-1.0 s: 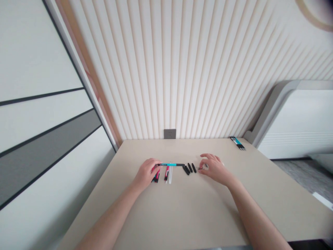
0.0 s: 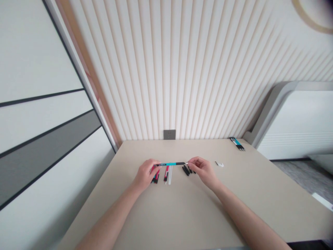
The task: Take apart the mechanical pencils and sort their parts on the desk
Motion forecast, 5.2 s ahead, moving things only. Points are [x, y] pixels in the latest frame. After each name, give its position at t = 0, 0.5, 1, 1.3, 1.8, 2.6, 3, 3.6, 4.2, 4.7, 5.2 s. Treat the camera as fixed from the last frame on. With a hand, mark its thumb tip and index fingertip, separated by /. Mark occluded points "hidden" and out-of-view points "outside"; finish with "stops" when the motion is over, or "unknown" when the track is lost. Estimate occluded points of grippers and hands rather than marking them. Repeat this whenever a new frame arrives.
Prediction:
teal and black mechanical pencil: [171, 164] [171, 166] [172, 165] [172, 167] [172, 166] [172, 167] [171, 167] [169, 168] [171, 166] [176, 164] [178, 166]
left hand: [160, 166]/[161, 166] [161, 169]/[162, 168] [161, 168]/[162, 167] [161, 169]/[163, 167] [161, 168]/[162, 167] [161, 168]/[163, 168] [160, 166]/[161, 164] [171, 171]/[166, 154] [166, 168]/[162, 154] [161, 165]/[164, 166] [163, 168]/[165, 169]
right hand: [189, 164]/[189, 164] [188, 165]/[187, 162] [187, 166]/[185, 164] [188, 165]/[187, 174] [188, 166]/[187, 172] [188, 166]/[188, 172] [186, 170]/[187, 176] [175, 188]/[180, 194] [178, 178]/[177, 180] [188, 165]/[185, 163] [188, 167]/[185, 165]

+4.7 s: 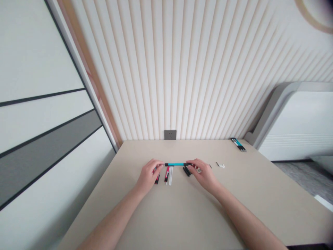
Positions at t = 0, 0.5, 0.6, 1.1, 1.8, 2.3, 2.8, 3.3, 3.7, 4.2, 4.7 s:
teal and black mechanical pencil: [177, 165] [179, 167] [179, 168] [180, 164] [182, 161] [184, 160] [184, 162] [185, 162] [182, 165] [183, 163] [239, 142]
left hand: [162, 166]/[164, 166] [164, 169]/[166, 170] [164, 170]/[166, 172] [164, 167]/[167, 163] [166, 171]/[169, 159] [165, 170]/[169, 158] [166, 171]/[169, 159] [167, 172]/[170, 160] [165, 169]/[167, 166] [163, 167]/[166, 164] [161, 166]/[163, 167]
right hand: [190, 166]/[186, 164] [189, 168]/[186, 166] [189, 169]/[186, 167] [190, 166]/[188, 165] [192, 164]/[189, 162] [192, 163]/[191, 160] [193, 164]/[194, 159] [193, 163]/[194, 158] [190, 167]/[188, 165] [193, 164]/[189, 162] [246, 148]/[246, 148]

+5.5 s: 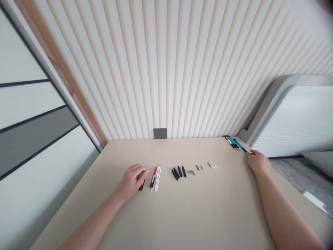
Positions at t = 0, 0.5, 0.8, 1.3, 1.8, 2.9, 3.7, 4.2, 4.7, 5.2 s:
teal pencil barrel with black clip: [139, 177] [139, 177] [139, 177] [139, 177] [139, 177] [148, 184] [148, 168] [148, 173] stops
left hand: [148, 172]/[149, 173] [148, 173]/[150, 174] [148, 173]/[151, 174] [137, 170]/[140, 165] [139, 194]/[145, 169] [149, 199]/[155, 174] [144, 179]/[154, 171] [145, 177]/[153, 171] [144, 179]/[155, 172] [145, 177]/[154, 169]
right hand: [248, 154]/[250, 151] [245, 152]/[244, 151] [242, 150]/[241, 149] [247, 152]/[244, 149] [208, 150]/[203, 146] [171, 181]/[164, 181] [165, 188]/[157, 186] [208, 155]/[206, 154] [216, 164]/[217, 165] [219, 166]/[219, 166]

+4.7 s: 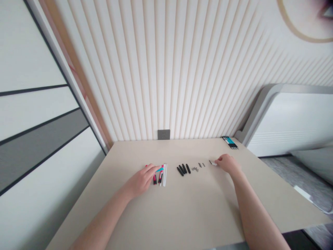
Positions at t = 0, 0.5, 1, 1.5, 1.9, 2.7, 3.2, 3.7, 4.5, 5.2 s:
teal pencil barrel with black clip: [158, 170] [159, 169] [159, 170] [160, 171] [160, 172] [164, 176] [163, 175] [164, 170] [159, 167] [160, 168]
thin white inner tube: [165, 175] [165, 175] [165, 175] [165, 175] [165, 175] [165, 175] [165, 175] [165, 175] [167, 180] [167, 187]
left hand: [153, 175]/[164, 168] [154, 173]/[162, 165] [157, 175]/[163, 167] [157, 175]/[162, 170] [158, 176]/[163, 171] [160, 179]/[164, 175] [160, 178]/[163, 173] [160, 174]/[162, 172] [154, 170]/[157, 169] [157, 172]/[158, 170]
right hand: [217, 162]/[218, 163] [219, 163]/[219, 163] [219, 161]/[219, 162] [218, 157]/[217, 159] [180, 167]/[178, 169] [171, 176]/[167, 177] [172, 175]/[169, 176] [170, 172]/[168, 163] [167, 182]/[167, 184] [168, 186]/[167, 189]

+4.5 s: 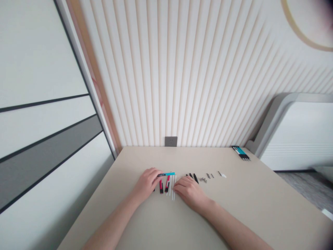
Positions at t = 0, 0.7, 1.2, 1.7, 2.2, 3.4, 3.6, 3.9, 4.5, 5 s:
thin white inner tube: [174, 188] [174, 196] [181, 176] [183, 178] [181, 179] [180, 178] [180, 178] [181, 179] [180, 179] [180, 176]
small metal spring: [220, 174] [220, 174] [220, 174] [220, 174] [220, 174] [220, 174] [220, 174] [220, 174] [219, 172] [193, 173]
right hand: [175, 191]/[174, 193] [176, 196]/[175, 199] [188, 178]/[183, 178] [184, 182]/[179, 172] [186, 180]/[184, 181] [213, 162]/[210, 165] [217, 163]/[214, 164] [230, 167]/[228, 169] [220, 169]/[220, 171] [195, 173]/[193, 174]

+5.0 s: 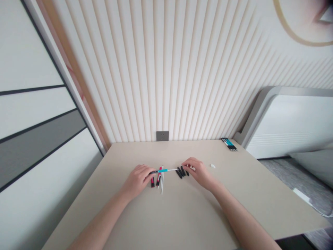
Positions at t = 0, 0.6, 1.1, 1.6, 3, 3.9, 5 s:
thin white inner tube: [171, 170] [171, 172] [171, 170] [171, 170] [167, 164] [168, 164] [169, 168]
small metal spring: [182, 167] [177, 171] [177, 170] [176, 170] [170, 162] [171, 163] [171, 167]
black pencil grip section: [178, 174] [178, 174] [178, 174] [178, 174] [179, 174] [176, 175] [179, 167]
right hand: [185, 166]/[183, 168] [179, 173]/[176, 173] [182, 170]/[179, 170] [181, 170]/[179, 170] [178, 175]/[176, 174] [180, 176]/[175, 176] [183, 168]/[178, 166]

